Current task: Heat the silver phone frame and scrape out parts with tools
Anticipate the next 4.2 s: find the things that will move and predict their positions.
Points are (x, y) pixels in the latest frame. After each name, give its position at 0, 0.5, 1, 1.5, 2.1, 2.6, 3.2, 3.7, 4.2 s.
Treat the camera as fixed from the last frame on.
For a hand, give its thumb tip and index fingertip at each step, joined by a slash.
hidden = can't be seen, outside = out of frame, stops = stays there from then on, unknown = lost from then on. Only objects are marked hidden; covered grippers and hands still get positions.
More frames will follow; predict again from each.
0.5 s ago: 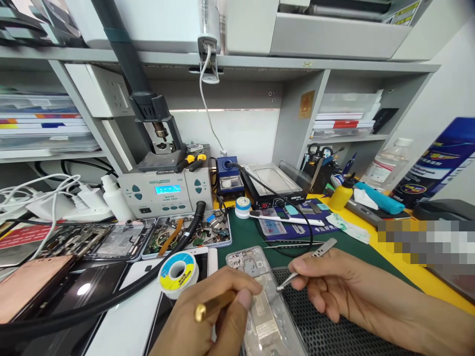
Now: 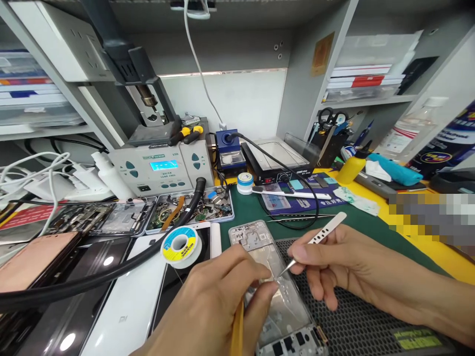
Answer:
gold-handled scraper knife: (237, 326) (249, 335) (232, 315) (220, 278) (216, 278) (214, 266) stops
silver metal tweezers: (312, 243) (313, 246) (313, 244) (336, 245) (355, 264) (338, 305) (304, 293) (304, 291) (368, 270)
left hand: (266, 282)/(277, 282) (265, 288)/(282, 296) (275, 286)/(274, 295) (289, 281)/(270, 290) (291, 277)/(278, 285) (289, 282)/(274, 282) (281, 282)/(266, 277) (279, 274)/(270, 277) (279, 272)/(272, 284)
right hand: (290, 256)/(293, 269) (290, 260)/(294, 275) (293, 247)/(296, 257) (302, 258)/(294, 259) (309, 283)/(304, 282) (322, 316)/(309, 308) (321, 316)/(310, 309) (327, 311)/(309, 309) (311, 284)/(309, 280)

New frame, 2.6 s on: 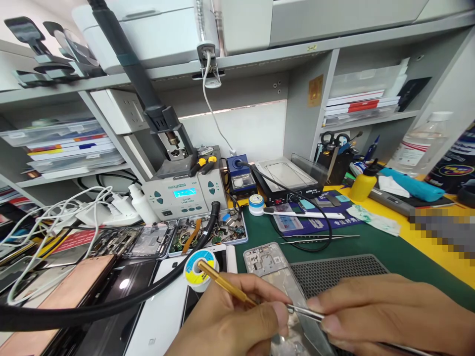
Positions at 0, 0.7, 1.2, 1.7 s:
silver metal tweezers: (353, 332) (320, 320) (320, 318) (379, 296)
left hand: (300, 305)/(289, 307) (294, 306)/(281, 302) (292, 297)/(285, 301) (292, 296)/(287, 309)
right hand: (340, 345)/(323, 334) (341, 348)/(325, 336) (347, 341)/(324, 336) (325, 310)/(322, 305)

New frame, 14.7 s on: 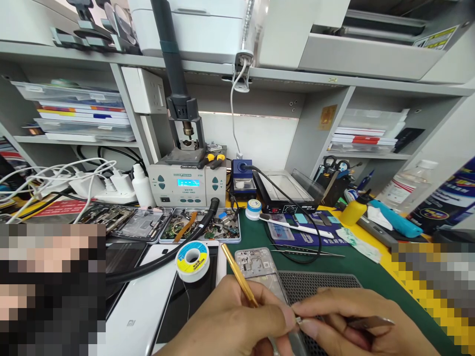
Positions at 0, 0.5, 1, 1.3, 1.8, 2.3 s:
gold-handled scraper knife: (248, 291) (247, 289) (237, 281) (234, 282) (235, 281) (242, 284)
silver metal tweezers: hidden hidden (359, 285) (341, 292) (364, 286) (373, 308)
tiny gray phone part: (298, 320) (298, 324) hidden hidden hidden (284, 309)
left hand: (296, 313)/(292, 330) (296, 315)/(290, 328) (279, 329)/(278, 322) (288, 312)/(269, 311) (283, 301)/(268, 313) (285, 291)/(269, 317)

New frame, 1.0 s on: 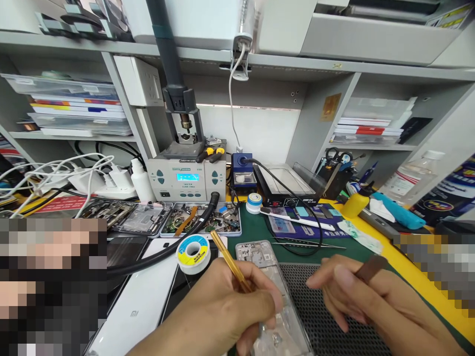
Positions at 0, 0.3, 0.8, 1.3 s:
silver metal tweezers: (361, 277) (342, 283) (367, 278) (376, 299)
left hand: (280, 319)/(279, 313) (289, 303)/(270, 303) (285, 293)/(269, 305) (286, 283)/(270, 308)
right hand: (329, 267)/(311, 291) (322, 283)/(324, 310) (340, 287)/(323, 276) (334, 315)/(323, 299)

